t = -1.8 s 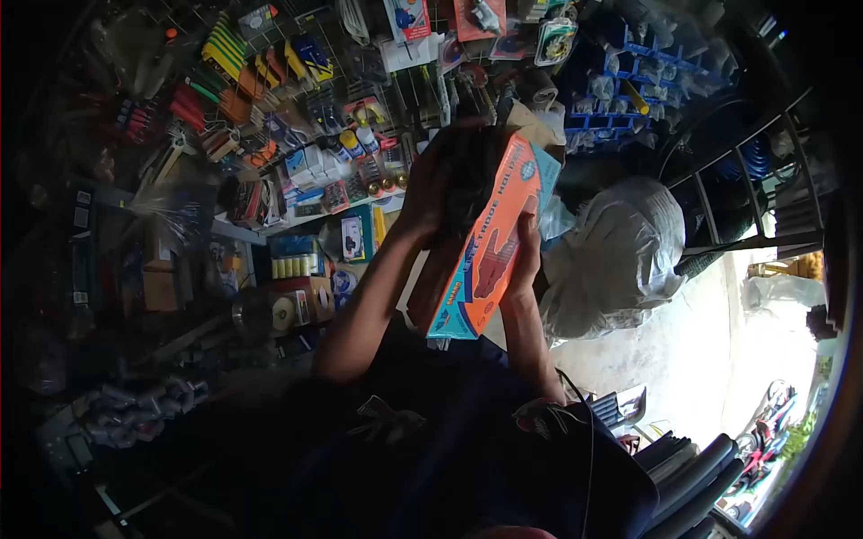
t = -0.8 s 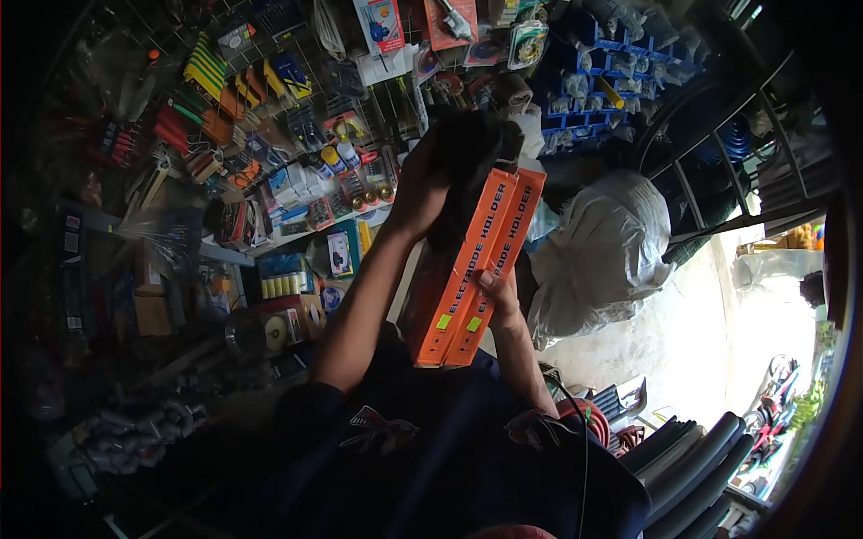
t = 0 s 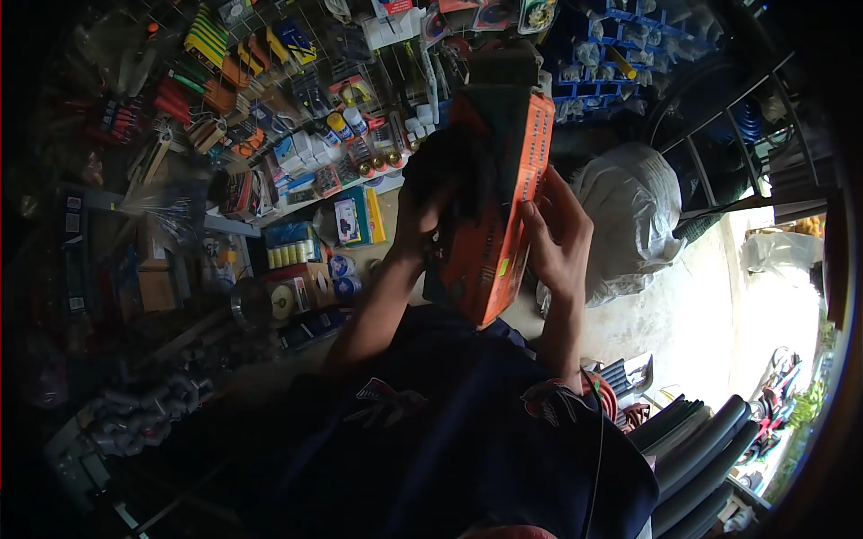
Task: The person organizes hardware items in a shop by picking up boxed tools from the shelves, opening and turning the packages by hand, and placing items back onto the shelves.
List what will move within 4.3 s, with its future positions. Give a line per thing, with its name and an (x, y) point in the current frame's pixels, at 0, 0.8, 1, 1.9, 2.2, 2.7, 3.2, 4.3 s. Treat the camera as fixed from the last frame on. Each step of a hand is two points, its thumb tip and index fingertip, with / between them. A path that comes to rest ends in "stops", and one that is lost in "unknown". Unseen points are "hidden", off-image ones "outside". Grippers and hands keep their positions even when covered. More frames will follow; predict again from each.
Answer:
orange and teal electrode holder boxes: (496, 202) (480, 201) (421, 225) (303, 219) (285, 226) stops
black wiping cloth: (454, 172) (448, 185) (393, 165) (314, 240) (306, 234) (287, 241) (392, 251) (382, 259)
yellow-backed pack of bits: hidden hidden hidden (301, 198) (301, 198) (301, 198) (301, 198) (318, 208)
left hand: (461, 177)/(451, 145) (434, 181)/(434, 156) (380, 182)/(383, 173) (314, 224)/(316, 226) (291, 223)/(292, 226) (290, 235)/(284, 242) (346, 222)/(347, 222) (314, 204)/(312, 204)
right hand: (521, 202)/(537, 163) (496, 209)/(487, 191) (428, 224)/(429, 206) (328, 217)/(331, 204) (374, 264)/(379, 258) (370, 267)/(377, 264) (388, 239)/(393, 236) (384, 247)/(383, 250)

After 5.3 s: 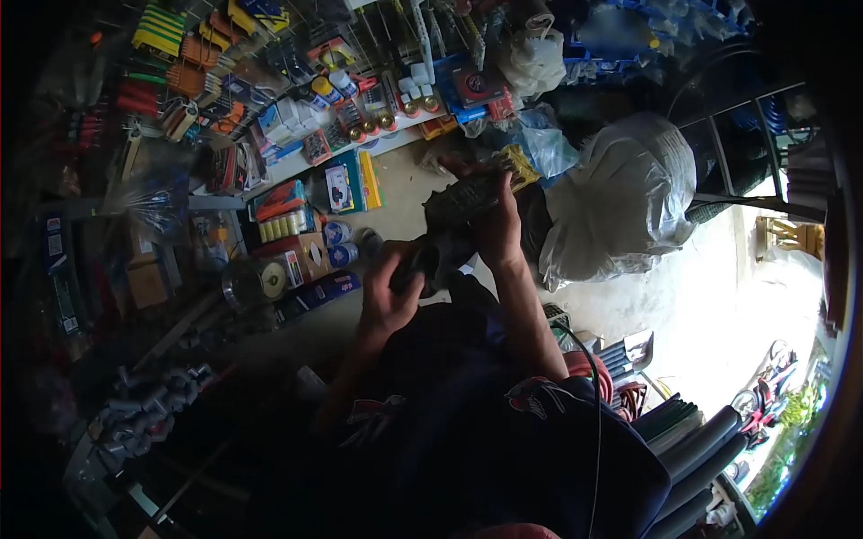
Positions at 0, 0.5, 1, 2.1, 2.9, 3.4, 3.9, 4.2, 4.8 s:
black wiping cloth: (431, 263) (478, 197) (500, 194) (476, 234) (505, 236) (448, 270) (367, 245) (331, 207) (293, 169)
yellow-backed pack of bits: (465, 202) (486, 174) (499, 157) (487, 195) (515, 182) (489, 208) (388, 212) (325, 181) (294, 162)
left hand: (419, 270)/(415, 249) (480, 230)/(495, 203) (510, 227)/(520, 182) (494, 188)/(499, 175) (508, 256)/(527, 226) (452, 252)/(459, 229) (374, 233)/(374, 227) (323, 193)/(327, 193) (296, 164)/(292, 168)
right hand: (511, 172)/(460, 169) (498, 198)/(464, 172) (523, 182)/(486, 151) (531, 168)/(497, 160) (550, 185)/(517, 151) (526, 195)/(502, 173) (381, 203)/(386, 200) (342, 186)/(354, 180) (377, 245)/(389, 246)

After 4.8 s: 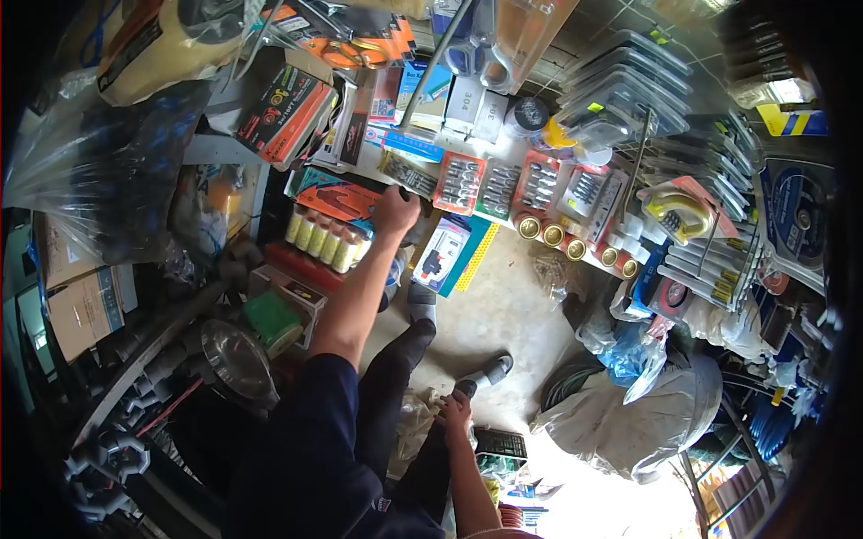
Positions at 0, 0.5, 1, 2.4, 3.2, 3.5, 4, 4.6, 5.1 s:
black wiping cloth: (403, 197) (377, 153) (370, 153) (383, 134) (459, 392) (507, 519) outside outside outside
slim blue and white tool boxes: (409, 146) (409, 146) (409, 146) (418, 158) (479, 425) (517, 527) outside outside outside
left hand: (414, 194)/(402, 190) (399, 159)/(404, 144) (396, 165)/(403, 148) (404, 164)/(408, 147) (465, 425)/(492, 413) (502, 526)/(527, 520) outside outside outside
right hand: (447, 398)/(455, 393) (444, 400)/(449, 393) (443, 412)/(445, 402) (438, 397)/(438, 390) (500, 426)/(460, 415) (535, 515)/(512, 508) outside outside outside

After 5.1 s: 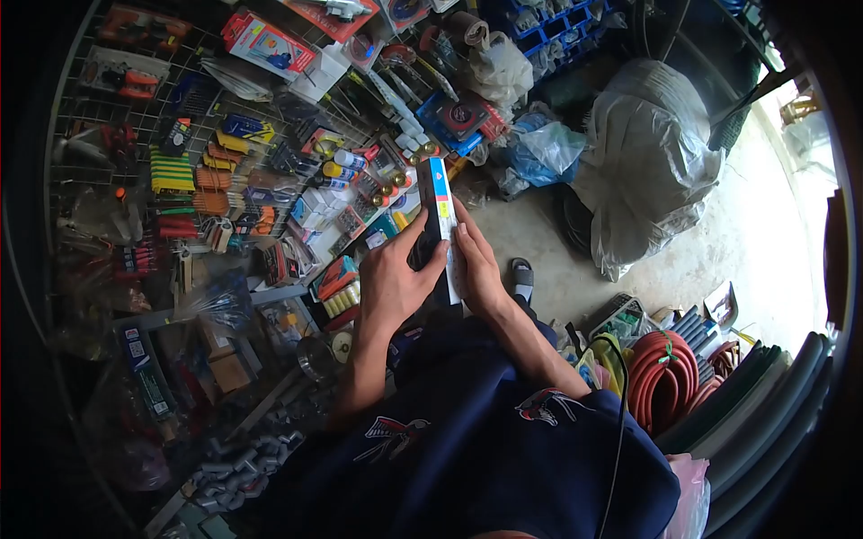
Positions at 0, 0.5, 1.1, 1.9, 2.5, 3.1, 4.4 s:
black wiping cloth: (422, 249) (396, 262) (405, 262) (416, 305) (431, 252) hidden (348, 227)
slim blue and white tool boxes: (440, 232) (419, 247) (423, 242) (441, 227) (456, 200) (441, 217) (419, 271)
left hand: (445, 245)/(423, 213) (415, 256)/(394, 228) (423, 256)/(404, 230) (436, 289)/(432, 276) (456, 256)/(449, 224) (443, 209)/(443, 181) (408, 200)/(399, 175)
right hand: (460, 225)/(447, 197) (442, 235)/(427, 215) (440, 229)/(417, 218) (450, 206)/(426, 195) (471, 186)/(444, 183) (451, 201)/(433, 185) (419, 230)/(400, 226)

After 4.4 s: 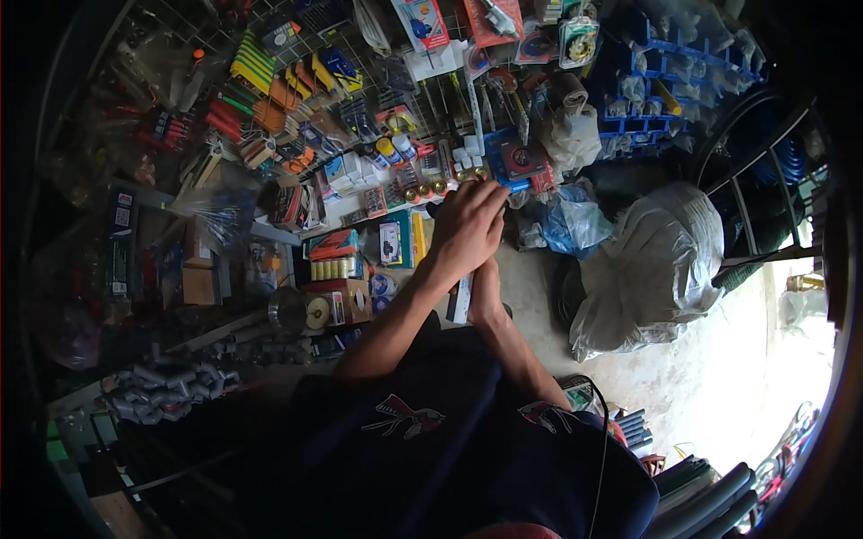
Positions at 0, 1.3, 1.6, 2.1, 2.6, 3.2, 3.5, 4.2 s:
black wiping cloth: (437, 209) (379, 252) (367, 224) (357, 223) (344, 214) hidden hidden (380, 246)
slim blue and white tool boxes: (465, 276) (365, 223) (344, 208) stops
small blue and yellow box: hidden (346, 190) (346, 190) (346, 190) (346, 190) (346, 190) (346, 189) (400, 227)
left hand: (501, 214)/(505, 190) (376, 233)/(379, 235) (355, 208)/(356, 211) (353, 203)/(352, 210) (349, 212)/(342, 211) (348, 208)/(344, 201) (345, 191)/(346, 186) (388, 226)/(390, 225)
right hand: (483, 242)/(464, 230) (416, 259)/(416, 268) (434, 327)/(437, 332) (406, 315)/(407, 320) (411, 323)/(412, 327) (415, 324)/(416, 328) (410, 321)/(410, 326) (427, 240)/(421, 243)

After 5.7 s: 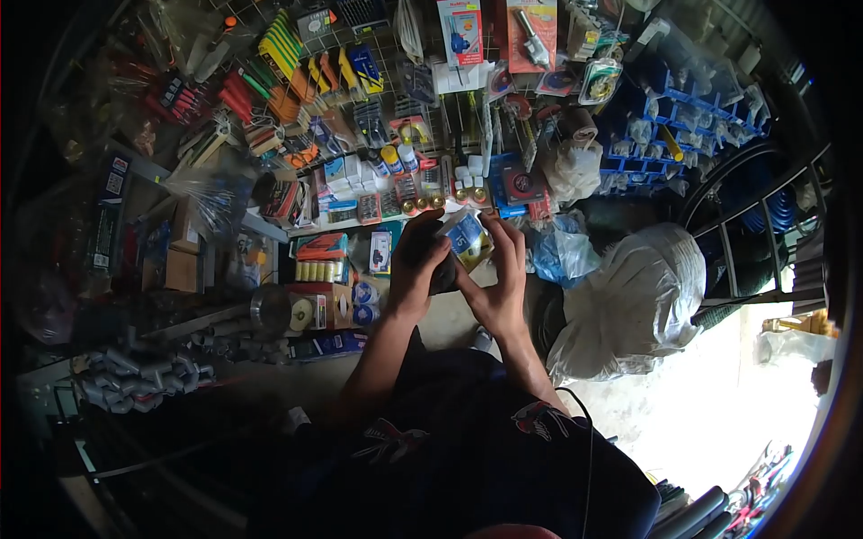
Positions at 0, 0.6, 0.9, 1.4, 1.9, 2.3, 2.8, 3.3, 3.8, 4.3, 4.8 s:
black wiping cloth: (431, 256) (468, 243) (480, 253) (455, 283) (450, 286) (420, 320) (365, 257) (353, 222) (351, 216) (372, 250) (416, 310)
small blue and yellow box: (465, 237) (489, 250) (491, 254) (489, 255) (465, 258) (431, 288) (358, 240) (346, 207) (344, 200) stops
left hand: (445, 242)/(435, 213) (485, 245)/(480, 212) (492, 244)/(493, 224) (498, 301)/(511, 276) (467, 288)/(451, 265) (426, 294)/(432, 296) (357, 242)/(363, 247) (347, 208)/(351, 213) (345, 202)/(350, 207) (370, 240)/(376, 243) (370, 215)/(365, 224)
right hand: (457, 264)/(492, 216) (518, 239)/(482, 223) (509, 250)/(480, 233) (523, 252)/(497, 234) (496, 242)/(470, 233) (450, 264)/(430, 269) (448, 309)/(451, 316) (407, 306)/(407, 314) (411, 306)/(412, 312) (406, 280)/(400, 292) (425, 298)/(419, 305)

